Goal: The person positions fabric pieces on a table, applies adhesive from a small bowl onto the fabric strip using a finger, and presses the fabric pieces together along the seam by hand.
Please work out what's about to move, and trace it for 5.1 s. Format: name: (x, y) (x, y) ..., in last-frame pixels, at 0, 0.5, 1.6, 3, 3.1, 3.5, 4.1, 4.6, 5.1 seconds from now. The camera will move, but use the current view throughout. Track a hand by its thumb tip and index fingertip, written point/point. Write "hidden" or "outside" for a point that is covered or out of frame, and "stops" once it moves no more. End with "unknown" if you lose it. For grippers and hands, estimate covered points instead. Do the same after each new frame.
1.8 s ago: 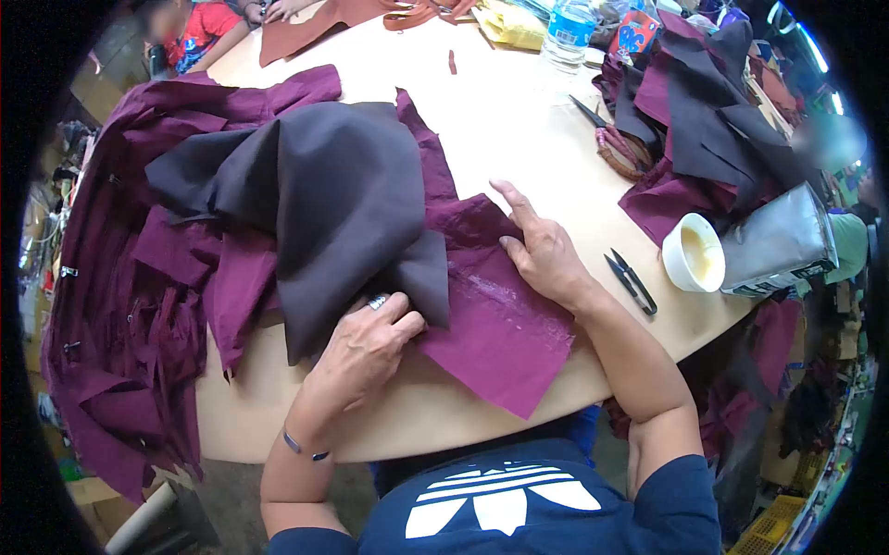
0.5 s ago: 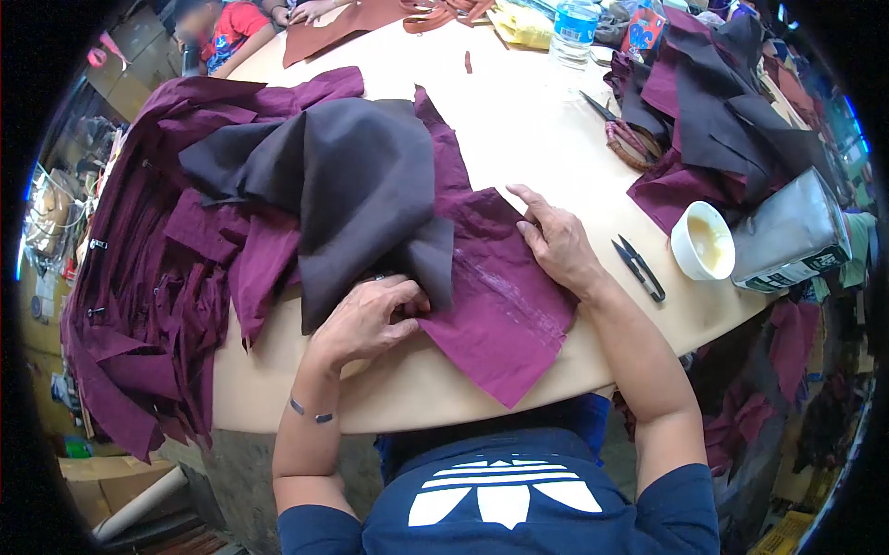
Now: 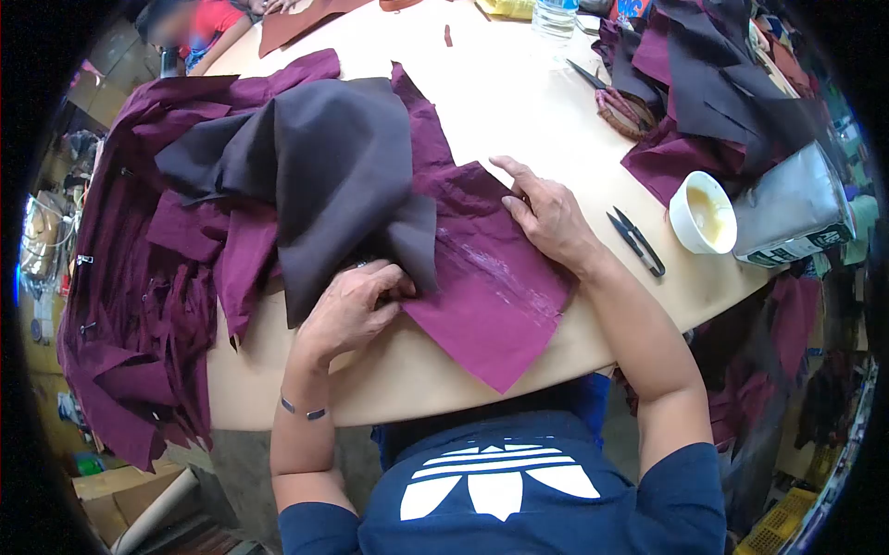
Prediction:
maroon fabric piece with glued seam: (481, 264) (485, 276) (462, 272) (484, 286) (484, 287) (483, 287) (482, 286) (484, 288) (489, 291)
dark grey fabric piece: (322, 178) (338, 175) (321, 174) (347, 193) stops
left hand: (393, 305)/(402, 292) (457, 247)/(461, 231) (370, 266)/(373, 254) (463, 278)/(454, 251) (461, 275)/(454, 251) (444, 260)/(458, 255) (453, 265)/(459, 252) (450, 260)/(461, 258) (472, 278)/(486, 270)
right hand: (512, 200)/(495, 157) (512, 212)/(494, 153) (508, 212)/(488, 161) (506, 211)/(484, 168) stops

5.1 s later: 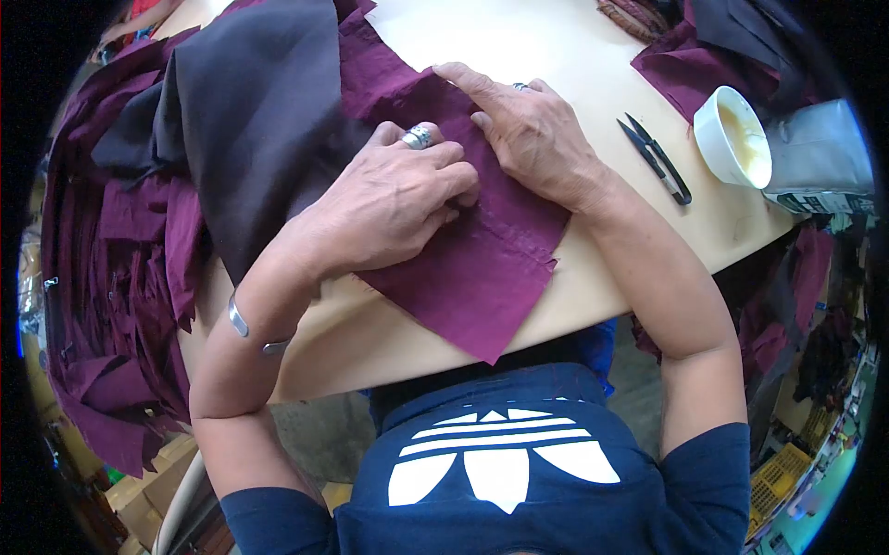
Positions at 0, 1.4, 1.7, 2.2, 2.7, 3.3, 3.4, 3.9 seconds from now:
maroon fabric piece with glued seam: (465, 222) (471, 227) (469, 231) (471, 234) (472, 231) (464, 203) (465, 202) (459, 207)
black thread snips: (657, 161) (657, 161) (657, 161) (657, 161) (657, 161) (648, 154) (642, 153) (527, 238)
left hand: (441, 206)/(459, 194) (462, 228)/(489, 226) (456, 226)/(492, 206) (476, 237)/(482, 224) (471, 237)/(488, 231) (458, 241)/(473, 236) stops
right hand: (478, 115)/(439, 65) (466, 121)/(424, 77) (466, 120)/(425, 77) (472, 121)/(425, 78) (472, 122)/(426, 81) (657, 167)/(651, 116) (655, 167)/(645, 121) (559, 247)/(528, 205)

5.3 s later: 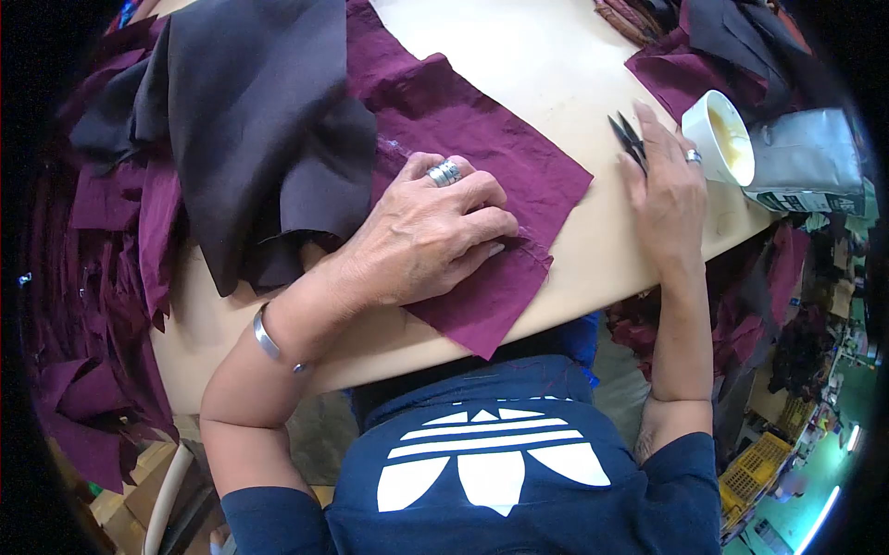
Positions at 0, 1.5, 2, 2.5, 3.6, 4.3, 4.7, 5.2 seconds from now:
left hand: (488, 247)/(509, 232) (491, 262)/(530, 240) (496, 285)/(527, 259) (495, 301)/(536, 281) (476, 271)/(512, 231) (466, 251)/(496, 212) (467, 257)/(502, 225) (424, 236)/(476, 193)
right hand: (622, 152)/(634, 96) (528, 139)/(505, 97) (534, 148)/(511, 100) (529, 147)/(507, 102) (533, 142)/(514, 101) (535, 142)/(510, 101) (534, 145)/(507, 98) (507, 116)/(474, 64)

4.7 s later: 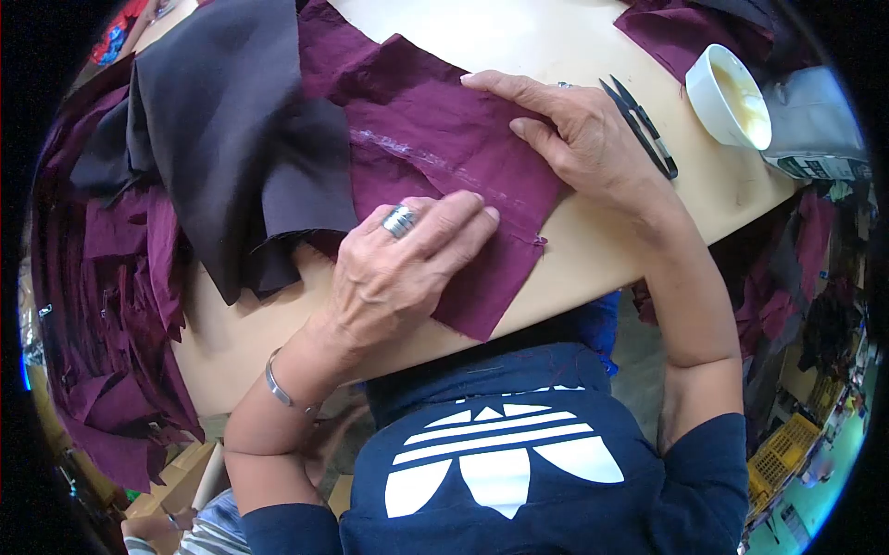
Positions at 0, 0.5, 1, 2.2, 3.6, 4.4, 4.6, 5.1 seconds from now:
maroon fabric piece with glued seam: (438, 171) (437, 168) (439, 169) (432, 166) (432, 174) (407, 186) (407, 186) (420, 179)
dark grey fabric piece: (224, 136) (224, 136) (224, 136) (224, 136) (217, 132) (207, 140) (207, 141) (196, 134)
left hand: (448, 248)/(481, 212) (406, 230)/(453, 180) (438, 245)/(493, 204) (396, 213)/(433, 177) (339, 188)/(375, 152) (337, 176)/(326, 154) (336, 178)/(324, 150) (359, 176)/(396, 143)
right hand: (514, 120)/(473, 74) (480, 94)/(433, 45) (478, 92)/(436, 58) (449, 77)/(394, 26) (421, 63)/(375, 9) (376, 122)/(336, 49) (365, 107)/(341, 47) (427, 74)/(392, 27)

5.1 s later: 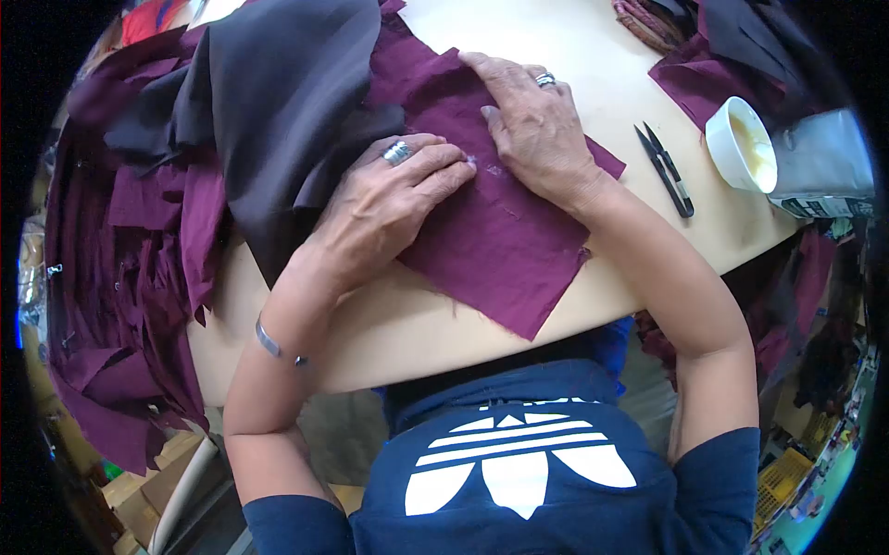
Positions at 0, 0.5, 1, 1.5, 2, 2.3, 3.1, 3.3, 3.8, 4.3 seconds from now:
maroon fabric piece with glued seam: (479, 198) (473, 179) (467, 181) (469, 181) (474, 182) (472, 183) (469, 183) (461, 181) (463, 183) (462, 170)
dark grey fabric piece: (271, 118) (259, 74) (257, 71) (263, 69) (269, 64) (268, 67) (262, 67) (255, 69) (261, 73) (255, 93)
left hand: (425, 188)/(464, 164) (426, 160)/(435, 145) (406, 170)/(394, 137) (417, 162)/(443, 149) (407, 145)/(415, 140) (399, 153)/(410, 144) (387, 144)/(393, 137) (374, 142)/(384, 133) (370, 152)/(390, 132) (385, 157)/(406, 136)
right hand: (492, 105)/(469, 57) (499, 102)/(476, 50) (497, 103)/(473, 51) (499, 101)/(479, 45) (500, 104)/(476, 44) (501, 104)/(475, 45) (503, 101)/(473, 51) (498, 98)/(471, 47) (501, 105)/(481, 51) (411, 53)/outside

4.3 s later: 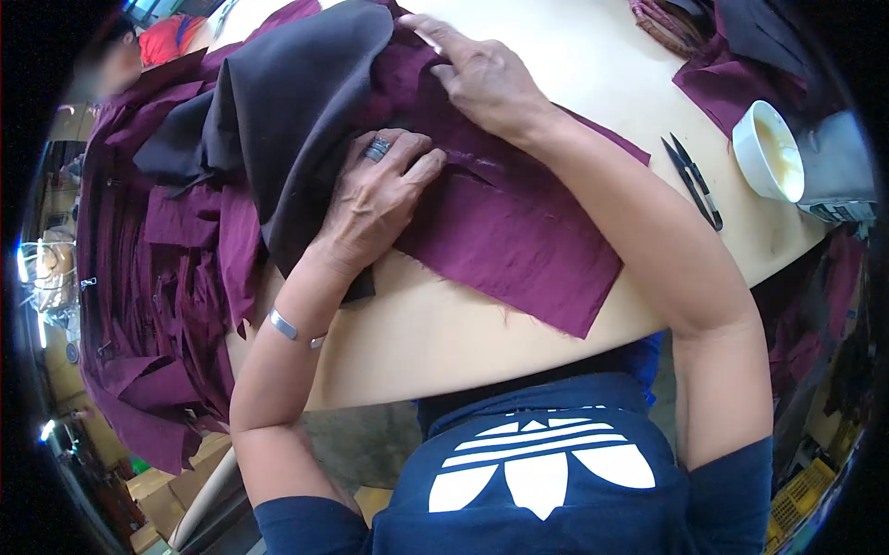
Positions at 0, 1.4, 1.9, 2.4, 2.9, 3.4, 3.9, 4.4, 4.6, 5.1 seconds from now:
maroon fabric piece with glued seam: (493, 190) (516, 205) (515, 206) (514, 204) (515, 207) (515, 209) (504, 199) stops
dark grey fabric piece: (282, 122) (321, 133) (321, 133) (321, 133) (321, 133) (321, 133) (310, 130) (318, 133) (318, 131) (299, 126)
left hand: (417, 180)/(436, 159) (446, 218)/(491, 180) (445, 219)/(484, 173) (444, 211)/(470, 182) (443, 213)/(480, 177) (448, 215)/(488, 183) (428, 199)/(444, 178) (417, 203)/(457, 155) (419, 203)/(465, 164) (399, 161)/(404, 142)
right hand: (435, 74)/(420, 19) (518, 116)/(484, 60) (518, 117)/(482, 65) (503, 100)/(474, 38) (497, 98)/(466, 37) (527, 190)/(480, 81) (475, 102)/(446, 33) (491, 92)/(450, 29) (488, 90)/(447, 31) (495, 171)/(429, 141)

